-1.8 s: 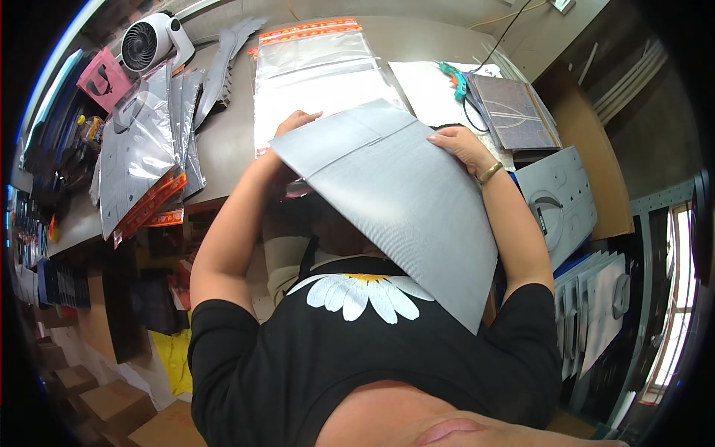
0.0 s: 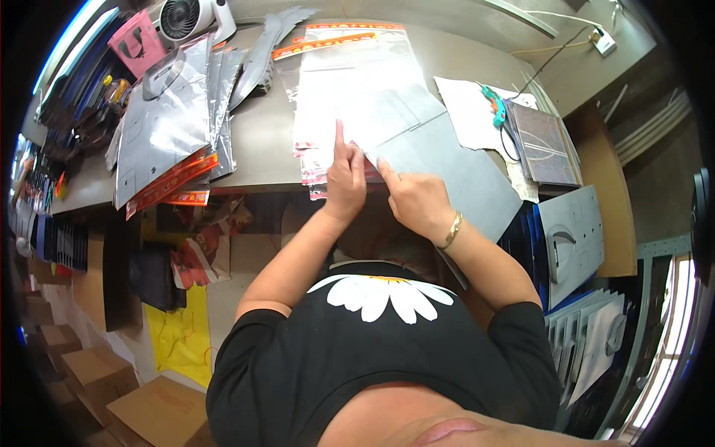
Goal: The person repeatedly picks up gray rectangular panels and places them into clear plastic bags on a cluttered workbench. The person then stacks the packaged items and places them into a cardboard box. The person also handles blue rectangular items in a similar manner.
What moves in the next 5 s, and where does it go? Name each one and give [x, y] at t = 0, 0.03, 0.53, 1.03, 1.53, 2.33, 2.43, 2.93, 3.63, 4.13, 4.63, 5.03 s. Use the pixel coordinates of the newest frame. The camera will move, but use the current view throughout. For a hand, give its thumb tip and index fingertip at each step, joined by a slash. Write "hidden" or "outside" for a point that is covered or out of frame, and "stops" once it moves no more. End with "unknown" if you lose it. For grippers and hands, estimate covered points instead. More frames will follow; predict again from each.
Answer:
gray paper shirt panel: [441, 168] [442, 165] [383, 147] [374, 195] [377, 185] [376, 200] [377, 199] [365, 170] [363, 131] [383, 103] [392, 120] [392, 120]
clear plastic bag with orange header: [352, 95] [353, 93] [361, 58] [365, 89] [371, 86] [382, 105] [381, 105] [366, 92] [365, 119] [382, 103] [400, 104] [400, 104]
jeans-print card: [543, 143] [543, 143] [543, 143] [543, 143] [543, 143] [543, 143] [543, 143] [543, 143] [543, 143] [543, 143] [540, 142] [527, 129]
left hand: [355, 151]/[330, 119] [364, 157]/[340, 124] [298, 83]/[309, 77] [294, 121]/[303, 123] [294, 112]/[305, 114] [282, 150]/[296, 153] [282, 157]/[296, 159] [295, 129]/[305, 134] [304, 223]/[300, 209] [326, 142]/[324, 132] [361, 156]/[369, 116] [368, 171]/[370, 142]
right hand: [398, 192]/[384, 162] [397, 189]/[384, 159] [450, 89]/[471, 78] [439, 125]/[430, 134] [444, 107]/[434, 115] [450, 168]/[447, 181] [454, 164]/[448, 171] [426, 137]/[417, 141] [430, 229]/[422, 236] [522, 167]/[534, 158] [537, 158]/[540, 165] [523, 163]/[520, 156]

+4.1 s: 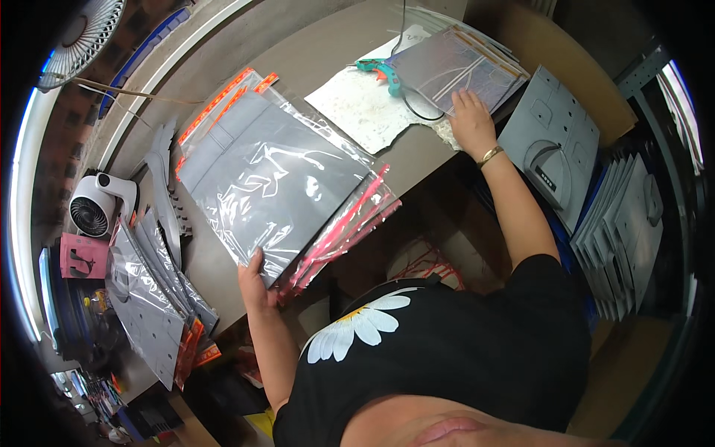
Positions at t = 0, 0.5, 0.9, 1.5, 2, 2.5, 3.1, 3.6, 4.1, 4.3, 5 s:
gray paper shirt panel: [271, 179] [283, 204] [283, 204] [283, 204] [283, 204] [283, 204] [283, 204] [283, 204] [283, 204] [284, 215] [261, 186]
clear plastic bag with orange header: [271, 179] [278, 182] [278, 182] [254, 192] [263, 187] [281, 189] [282, 190] [284, 196] [289, 208] [286, 208] [257, 181]
jeans-print card: [452, 73] [449, 72] [422, 79] [366, 174] [398, 219] [281, 190] [281, 190] [281, 190] [281, 190] [279, 193] [269, 177]
left hand: [259, 249]/[254, 237] [291, 244]/[265, 213] [308, 246]/[290, 221] [289, 218]/[287, 218] [280, 216]/[281, 208] [288, 235]/[288, 222] [308, 255]/[294, 230] [304, 256]/[289, 226] [289, 298]/[288, 291] [287, 299]/[284, 293] [266, 281]/[254, 271]
right hand: [452, 109]/[457, 91] [458, 92]/[467, 95] [442, 121]/[434, 116] [409, 214]/[396, 221] [467, 253]/[455, 265] [351, 231]/[340, 235] [387, 184]/[389, 178] [443, 278]/[440, 271] [426, 260]/[435, 252] [394, 276]/[408, 272] [330, 169]/[318, 178]

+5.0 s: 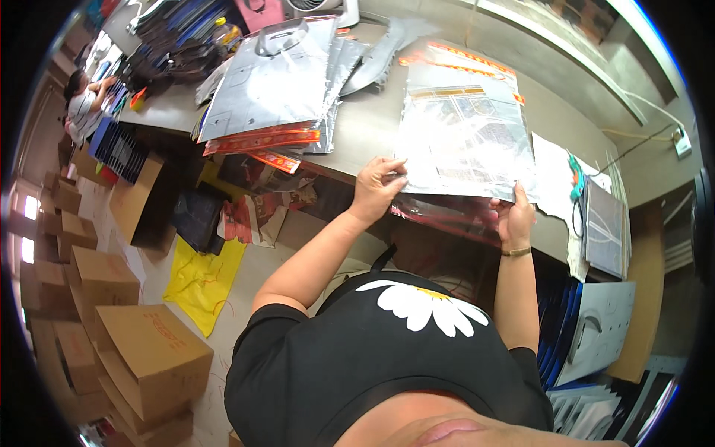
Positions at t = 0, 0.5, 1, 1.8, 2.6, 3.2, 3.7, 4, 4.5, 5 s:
gray paper shirt panel: [464, 134] [437, 148] [338, 107] [263, 66] stops
clear plastic bag with orange header: [464, 129] [431, 147] [333, 106] [263, 66] stops
jeans-print card: [464, 136] [468, 165] [346, 117] [252, 63] stops
gray paper shirt panel: [598, 330] [598, 330] [598, 330] [605, 324] [596, 280] [634, 302] [568, 269] [550, 258] [464, 272] [462, 278]
clear plastic bag with orange header: hidden hidden [462, 151] [462, 151] [462, 151] [462, 151] [475, 146] [464, 143] [462, 125] [467, 123]
left hand: [402, 179]/[406, 163] [255, 80]/[287, 71] [226, 118]/[244, 112] [232, 81]/[186, 87] [530, 273]/[541, 265] [454, 176]/[455, 161] [452, 219]/[464, 193] [462, 191]/[462, 161] [445, 151]/[454, 151] [463, 158]/[469, 154]
right hand: [521, 182]/[507, 176] [582, 175]/[569, 164] [572, 184]/[568, 174] [581, 321]/[594, 317] unknown

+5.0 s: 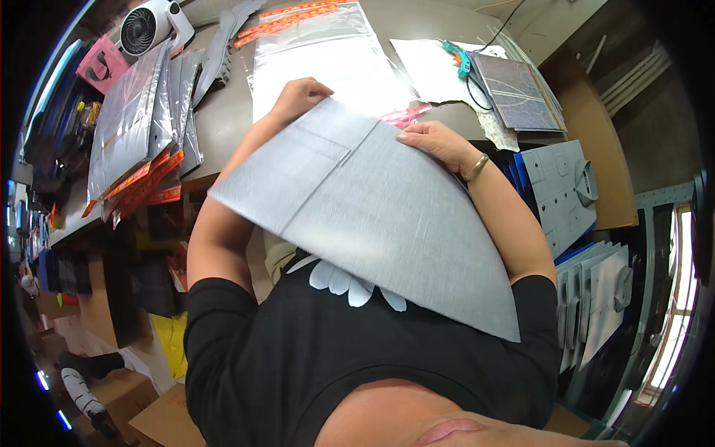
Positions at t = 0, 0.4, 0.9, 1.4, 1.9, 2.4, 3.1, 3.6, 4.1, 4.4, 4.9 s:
gray paper shirt panel: [374, 207] [396, 163] [380, 139] [393, 121] [366, 117] [342, 153] [339, 165] [334, 142] [326, 92] [334, 128] [328, 138]
clear plastic bag with orange header: [318, 65] [314, 58] [295, 67] [291, 75] [306, 57] [328, 57] [332, 81] [333, 64] [317, 43] [325, 50] [322, 109]
left hand: [326, 96]/[330, 91] [305, 116]/[303, 106] [278, 108]/[284, 101] [270, 112]/[245, 88] [275, 80]/[285, 76] [267, 83]/[279, 87] [249, 144]/[263, 141] [257, 116]/[269, 117] [232, 139]/[245, 122] [244, 116]/[264, 113] [249, 150]/[273, 154]
right hand: [400, 137]/[398, 145] [430, 100]/[429, 106] [332, 139]/[328, 100] [323, 132]/[296, 112] [318, 101]/[328, 65] [411, 54]/[398, 57] [415, 132]/[413, 147] [396, 100]/[380, 108] [418, 117]/[404, 108] [410, 111]/[391, 114] [411, 127]/[396, 132]

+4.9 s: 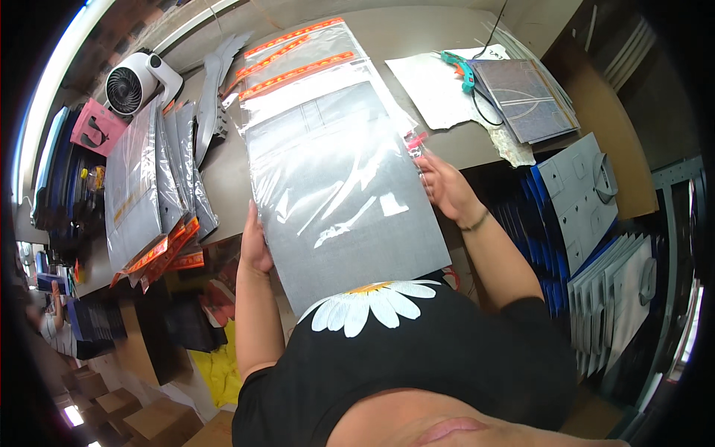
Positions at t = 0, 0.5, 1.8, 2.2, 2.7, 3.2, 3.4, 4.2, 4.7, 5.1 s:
gray paper shirt panel: [341, 196] [362, 182] [332, 126] stops
clear plastic bag with orange header: [330, 162] [351, 176] [340, 122] stops
jeans-print card: [522, 101] [522, 101] [529, 95] [492, 122] [437, 142] [451, 133] [424, 123] [390, 135] [392, 134] [418, 166]
bunch of jeans-print cards: hidden hidden [536, 95] [509, 120] [495, 122] [510, 106] [504, 102] [526, 87] [527, 82] [523, 103]
left hand: [263, 207]/[289, 206] [298, 271]/[294, 248] [333, 177]/[333, 151] [335, 180]/[333, 155] [397, 209]/[415, 157] [413, 173]/[439, 161] [393, 169]/[410, 145] [357, 190]/[375, 172] [357, 189]/[377, 171] [391, 227]/[413, 213]
right hand: [424, 165]/[409, 171] [447, 220]/[451, 235] [509, 111]/[509, 111] [490, 182]/[493, 173] [512, 165]/[499, 168] [522, 140]/[514, 142] [532, 137]/[526, 136] [577, 102]/[572, 88] [559, 122]/[549, 120] [481, 187]/[451, 189]

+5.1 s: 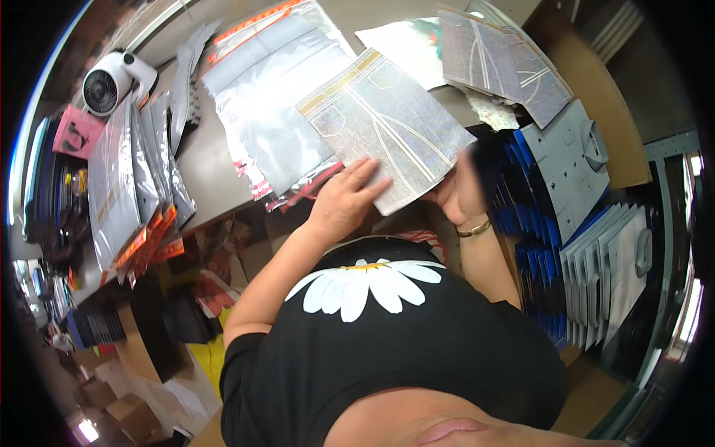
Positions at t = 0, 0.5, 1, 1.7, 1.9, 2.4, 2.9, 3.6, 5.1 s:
gray paper shirt panel: [274, 106] [274, 106] [274, 106] [274, 106] [274, 106] [274, 106] [274, 106] [274, 106] [240, 90]
clear plastic bag with orange header: [274, 106] [288, 91] [283, 91] [308, 99] [310, 105] [308, 99] [295, 127] [301, 122] [240, 89]
jeans-print card: [385, 129] [392, 185] [408, 170] [291, 84] [291, 84] [291, 84] [291, 84] [291, 84] [251, 52]
left hand: [366, 196]/[388, 179] [312, 163]/[313, 139] [295, 126]/[295, 123] [308, 155]/[308, 136] [311, 165]/[307, 142] [318, 169]/[311, 138] [291, 168]/[290, 137] [290, 205]/[295, 187] [221, 193]/[220, 181]
right hand: [458, 149]/[427, 154] [474, 213]/[455, 201] [476, 203]/[463, 194] [404, 129]/[392, 119] [426, 129]/[415, 124] [416, 118]/[418, 113] [462, 244]/[462, 236] [394, 229]/[405, 226] [340, 69]/[322, 65]

